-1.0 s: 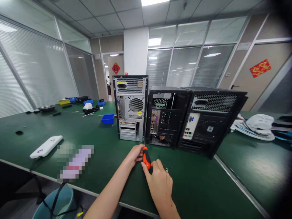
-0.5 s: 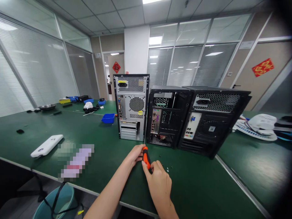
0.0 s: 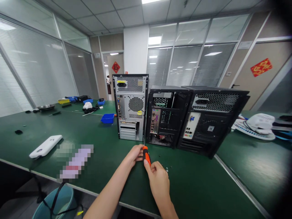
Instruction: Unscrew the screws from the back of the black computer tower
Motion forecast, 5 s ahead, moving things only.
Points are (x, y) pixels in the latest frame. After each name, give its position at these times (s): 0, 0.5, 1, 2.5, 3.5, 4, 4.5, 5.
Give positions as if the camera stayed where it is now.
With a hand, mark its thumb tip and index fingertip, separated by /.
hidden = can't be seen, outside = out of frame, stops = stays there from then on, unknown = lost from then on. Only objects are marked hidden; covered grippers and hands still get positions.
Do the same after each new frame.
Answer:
right hand: (145, 160)/(150, 173) (147, 160)/(146, 172) (147, 159)/(141, 166) (148, 160)/(143, 162) (147, 163)/(143, 161) (150, 165)/(140, 163) (150, 170)/(143, 161) (151, 166)/(141, 163)

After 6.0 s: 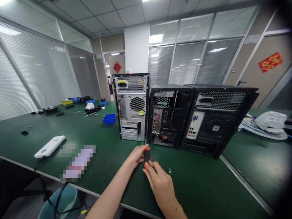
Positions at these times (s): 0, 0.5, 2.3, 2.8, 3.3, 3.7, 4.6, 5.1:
orange and black screwdriver: (146, 155) (146, 155) (147, 157) (146, 156) (146, 157) (147, 157) (168, 159) (190, 172)
left hand: (149, 144)/(149, 149) (145, 144)/(148, 149) (146, 144)/(148, 148) (146, 144)/(147, 148) (147, 144)/(147, 149) (148, 144)/(148, 148) (169, 152)/(167, 152) (159, 154)/(159, 145)
right hand: (147, 168)/(144, 164) (146, 168)/(144, 164) (147, 167)/(146, 166) (148, 167)/(146, 166) (147, 167)/(146, 167) (148, 167)/(147, 167) (170, 172)/(169, 166) (196, 183)/(192, 176)

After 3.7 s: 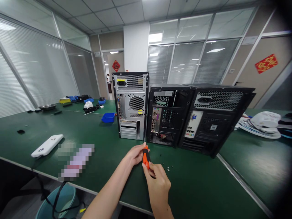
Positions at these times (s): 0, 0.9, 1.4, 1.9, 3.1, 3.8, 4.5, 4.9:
orange and black screwdriver: (146, 155) (167, 157) (188, 170) (186, 174) stops
computer tower with silver back panel: (131, 106) (131, 106) (131, 106) (131, 107) (132, 105) (134, 102) stops
left hand: (147, 142)/(147, 147) (168, 151)/(166, 151) (158, 152)/(159, 143) (141, 135)/(136, 118) (143, 130)/(137, 114) (144, 125)/(138, 110) (143, 121)/(138, 108) (142, 122)/(137, 108)
right hand: (147, 165)/(146, 165) (169, 170)/(168, 164) (194, 181)/(190, 174) (193, 188)/(190, 180) (195, 186)/(191, 179) (194, 186)/(190, 179) unknown

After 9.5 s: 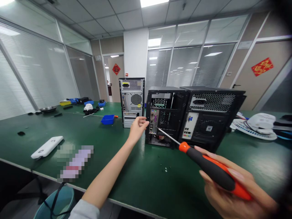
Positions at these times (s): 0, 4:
orange and black screwdriver: (196, 155) (152, 116)
right hand: (192, 166)/(207, 160) (143, 119)/(155, 119)

